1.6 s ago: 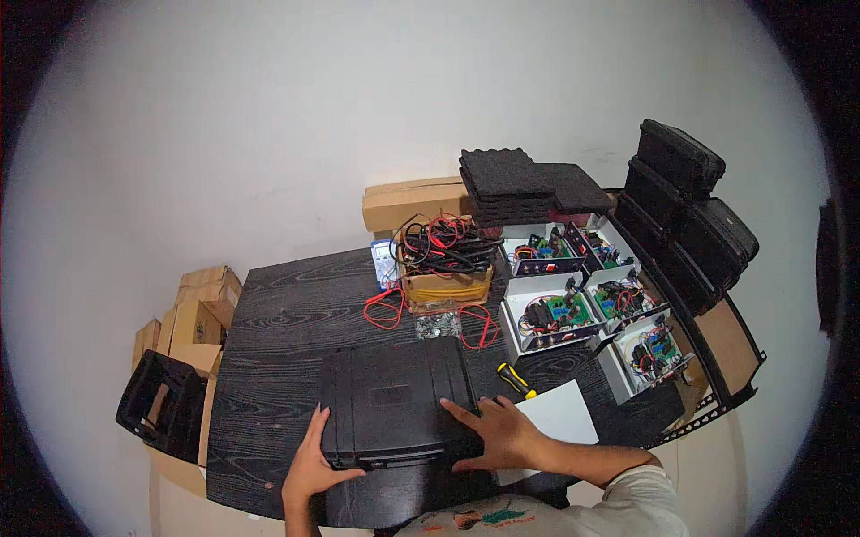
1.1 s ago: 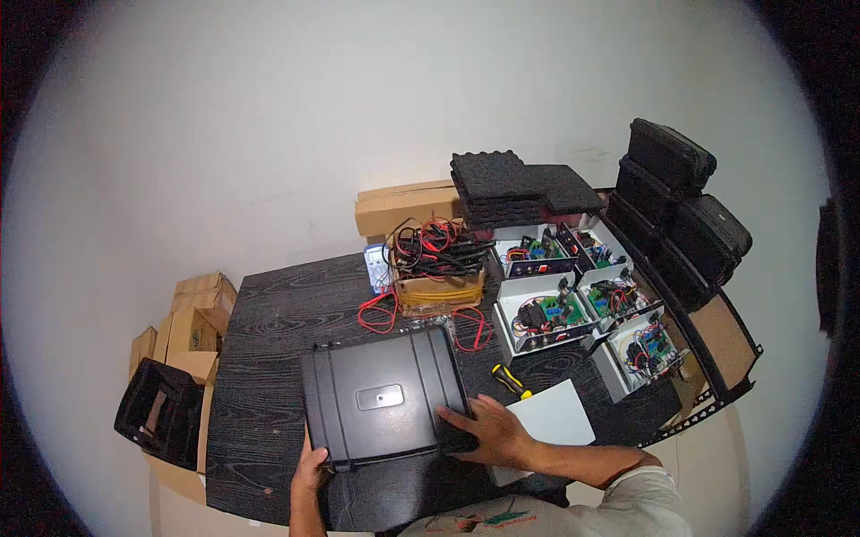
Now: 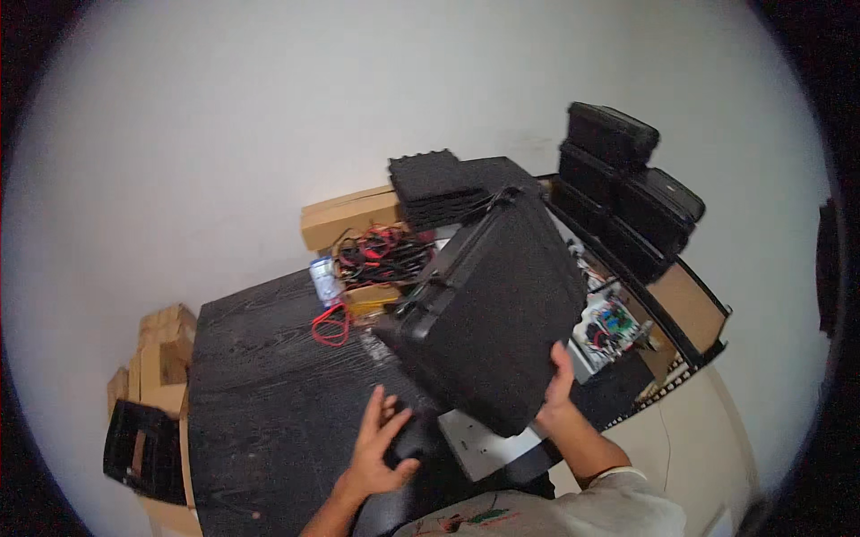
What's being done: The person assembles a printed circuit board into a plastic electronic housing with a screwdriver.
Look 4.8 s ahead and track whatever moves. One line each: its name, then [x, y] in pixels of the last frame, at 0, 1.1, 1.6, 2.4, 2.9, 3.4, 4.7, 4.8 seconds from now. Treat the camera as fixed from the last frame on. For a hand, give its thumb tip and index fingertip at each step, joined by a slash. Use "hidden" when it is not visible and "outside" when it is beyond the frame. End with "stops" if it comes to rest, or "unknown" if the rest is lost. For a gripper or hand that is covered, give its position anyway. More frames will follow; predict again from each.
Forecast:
black plastic hard case: [490, 311] [705, 192] [691, 183] [685, 175] [674, 173] stops
closed white electronic housing: [492, 432] [492, 432] [492, 432] [492, 432] [504, 420] [453, 391] [393, 365] [398, 364]
yellow and black screwdriver: [483, 380] [483, 380] [483, 380] [483, 380] [483, 380] [483, 380] [488, 307] [474, 311]
left hand: [424, 463]/[408, 409] [365, 431]/[361, 420] [366, 432]/[364, 422] [481, 429]/[473, 387] [531, 450]/[524, 375] [451, 447]/[432, 353] [415, 395]/[421, 371] [420, 393]/[427, 371]
right hand: [554, 341]/[511, 333] [740, 189]/[723, 194] [730, 173]/[711, 184] [730, 182]/[736, 183] [597, 311]/[591, 308] [544, 317]/[537, 324] [515, 288]/[494, 257] [502, 291]/[481, 252]

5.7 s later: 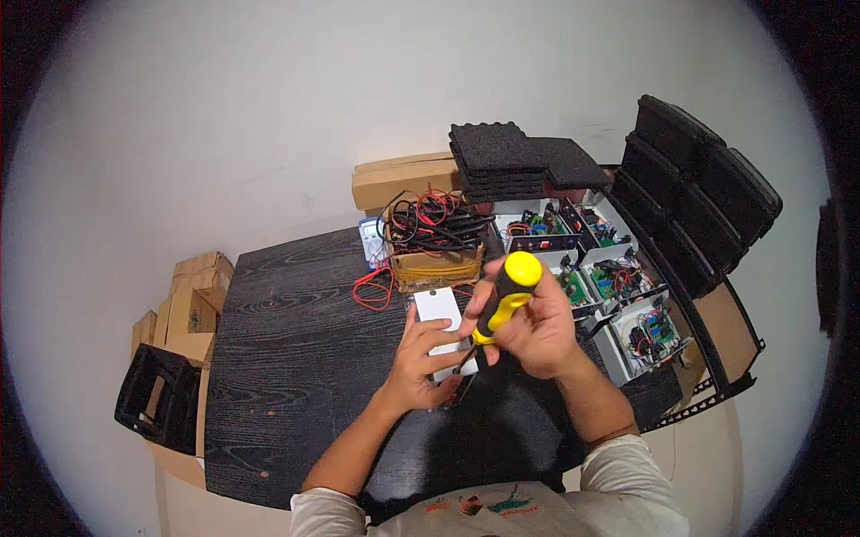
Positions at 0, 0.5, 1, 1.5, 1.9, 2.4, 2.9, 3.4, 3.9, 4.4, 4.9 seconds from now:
yellow and black screwdriver: [493, 317] [463, 310] [463, 306] [463, 315] [469, 314] [463, 321] [464, 314] [474, 301] [475, 308] [465, 315] [462, 312]
right hand: [499, 323]/[492, 259] [471, 317]/[443, 285] [467, 319]/[441, 276] [474, 327]/[448, 277] [479, 328]/[446, 299] [461, 344]/[448, 297] [453, 339]/[449, 294] [480, 311]/[453, 267] [499, 282]/[447, 302] [497, 289]/[441, 288] [490, 283]/[439, 287]

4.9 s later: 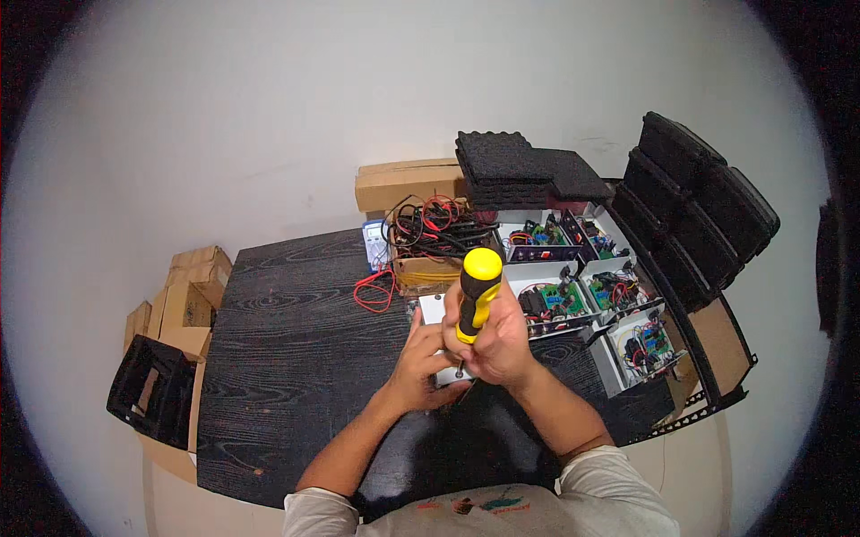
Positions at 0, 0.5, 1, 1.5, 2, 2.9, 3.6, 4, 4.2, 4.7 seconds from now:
yellow and black screwdriver: [470, 317] [475, 313] [482, 296] [473, 302] [478, 300] [475, 306] [483, 300] [484, 300] [479, 297] [509, 256]
left hand: [464, 383]/[465, 360] [465, 382]/[466, 361] [458, 384]/[468, 377] [452, 378]/[465, 371] stops
right hand: [500, 289]/[448, 291] [508, 292]/[456, 294] [501, 285]/[457, 271] [498, 294]/[460, 263] [469, 334]/[462, 273] [482, 316]/[457, 271] [485, 319]/[465, 267] [486, 319]/[463, 271] [482, 319]/[463, 264] [515, 261]/[502, 214]

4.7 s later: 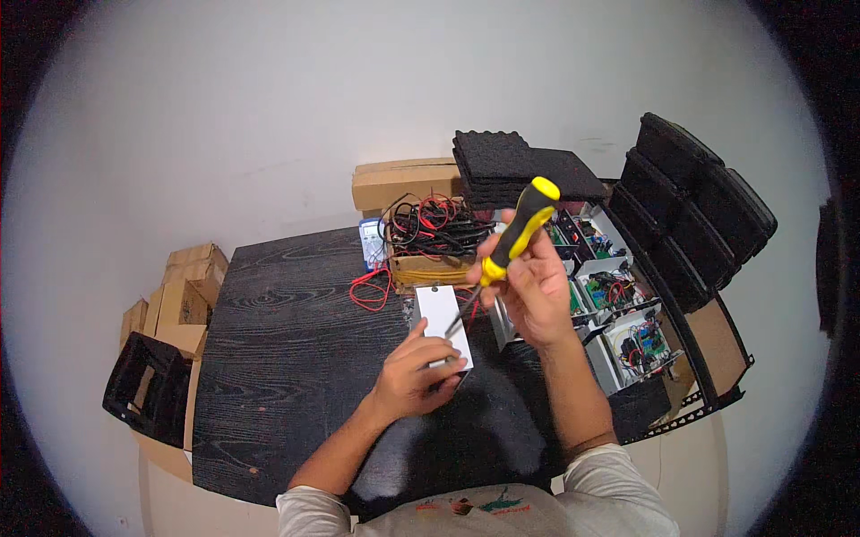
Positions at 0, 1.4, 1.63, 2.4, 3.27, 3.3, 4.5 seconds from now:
yellow and black screwdriver: [504, 254] [445, 216] [444, 219] [437, 218] stops
left hand: [451, 379]/[465, 366] [427, 297]/[430, 285] [423, 298]/[424, 284] [417, 300]/[423, 292] [423, 309]/[423, 293] stops
right hand: [510, 259]/[498, 212] [443, 223]/[435, 194] [436, 228]/[432, 196] [437, 223]/[429, 198] stops

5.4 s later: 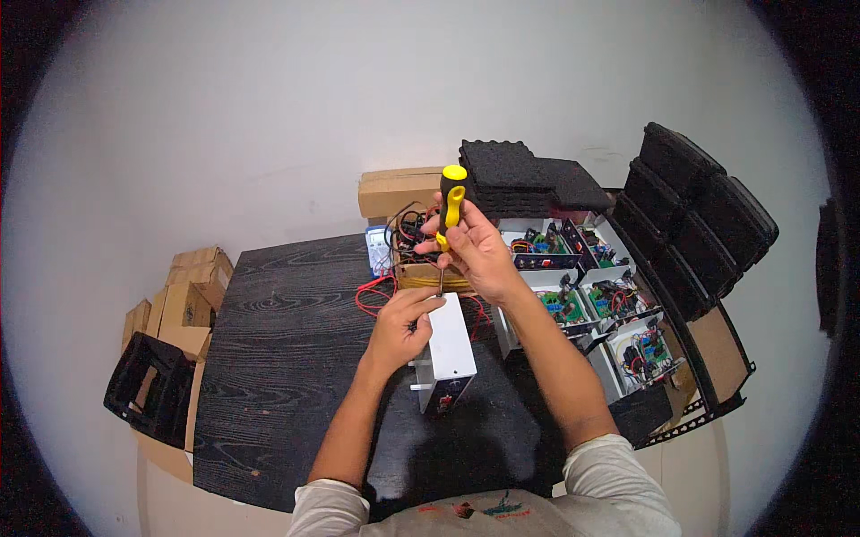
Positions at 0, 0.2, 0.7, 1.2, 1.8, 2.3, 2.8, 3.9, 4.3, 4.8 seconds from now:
closed white electronic housing: [445, 350] [445, 351] [444, 350] [444, 351] [443, 349] [444, 350] [444, 350] [450, 350] [415, 381] [415, 385]
yellow and black screwdriver: [447, 226] [444, 229] [440, 223] [444, 222] [439, 222] [445, 220] [448, 225] [534, 382] [529, 379] [534, 387]
left hand: [426, 316]/[440, 300] [425, 317]/[441, 299] [424, 317]/[441, 298] [425, 317]/[443, 298] [426, 317]/[444, 297] [428, 317]/[446, 297] [427, 319]/[444, 297] [446, 400]/[433, 305] [427, 415]/[452, 343] [426, 415]/[434, 332]
right hand: [445, 227]/[436, 201] [440, 234]/[434, 207] [445, 220]/[434, 201] [449, 219]/[435, 204] [442, 221]/[428, 204] [446, 223]/[434, 205] [446, 231]/[434, 201] [533, 393]/[534, 374] [531, 385]/[533, 367] [448, 408]/[436, 355]

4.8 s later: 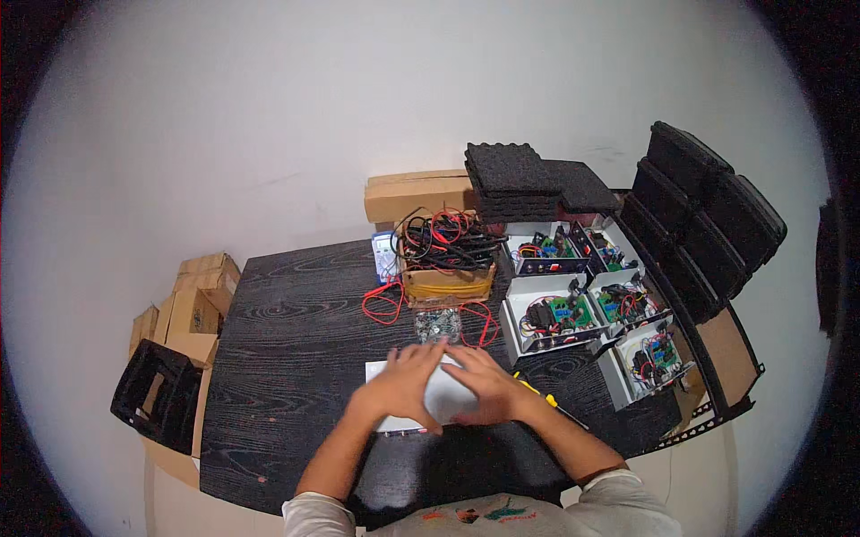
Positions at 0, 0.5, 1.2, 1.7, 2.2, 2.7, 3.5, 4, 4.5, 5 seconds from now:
closed white electronic housing: [422, 393] [422, 393] [432, 364] [439, 361] stops
yellow and black screwdriver: [543, 395] [543, 395] [543, 395] [535, 392] [529, 389] [511, 341] [494, 344] [489, 332] stops
left hand: [434, 423]/[442, 339] [391, 364]/[385, 311] [439, 406]/[456, 375] [445, 399]/[463, 376] [445, 406]/[479, 375] [447, 405]/[474, 377] [447, 405]/[467, 376] stops
right hand: [455, 416]/[443, 363] [423, 431]/[389, 372] [450, 421]/[445, 327] [476, 400]/[476, 343] [528, 400]/[528, 384] [519, 354]/[517, 298] [493, 368]/[485, 309] [499, 346]/[484, 291] [488, 350]/[475, 303] [503, 328]/[477, 295]

